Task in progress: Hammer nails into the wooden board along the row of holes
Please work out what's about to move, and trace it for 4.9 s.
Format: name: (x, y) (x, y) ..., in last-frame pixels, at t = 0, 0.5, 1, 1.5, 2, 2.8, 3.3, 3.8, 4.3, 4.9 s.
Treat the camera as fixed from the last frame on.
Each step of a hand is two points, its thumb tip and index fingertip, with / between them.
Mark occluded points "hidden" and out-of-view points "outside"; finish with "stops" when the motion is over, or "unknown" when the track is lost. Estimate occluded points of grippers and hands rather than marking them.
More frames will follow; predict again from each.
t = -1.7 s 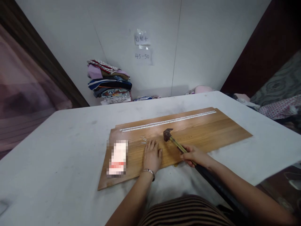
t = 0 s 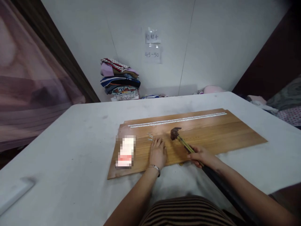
claw hammer with yellow and black handle: (203, 167) (204, 167) (203, 167) (203, 167) (203, 167) (203, 167) (204, 167) (203, 164) (171, 138) (147, 170)
left hand: (163, 147)/(165, 142) (163, 147)/(165, 143) (163, 147)/(165, 142) (163, 147)/(165, 142) (163, 147)/(165, 142) (163, 147)/(165, 142) (163, 147)/(165, 142) (163, 147)/(165, 142) (168, 120)/(170, 126) (163, 141)/(160, 151)
right hand: (187, 157)/(187, 154) (188, 157)/(187, 153) (187, 157)/(186, 153) (187, 157)/(186, 153) (187, 157)/(184, 152) (187, 157)/(185, 153) (187, 157)/(185, 152) (187, 154)/(186, 150) (163, 125)/(163, 124) (204, 122)/(203, 117)

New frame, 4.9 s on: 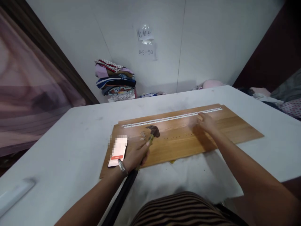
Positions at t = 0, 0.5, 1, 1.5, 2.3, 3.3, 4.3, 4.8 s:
claw hammer with yellow and black handle: (135, 169) (146, 169) (146, 169) (146, 170) (146, 169) hidden (147, 169) (147, 169)
left hand: (151, 141)/(150, 151) (161, 143)/(156, 154) stops
right hand: (198, 119)/(197, 114) (197, 121)/(196, 120) stops

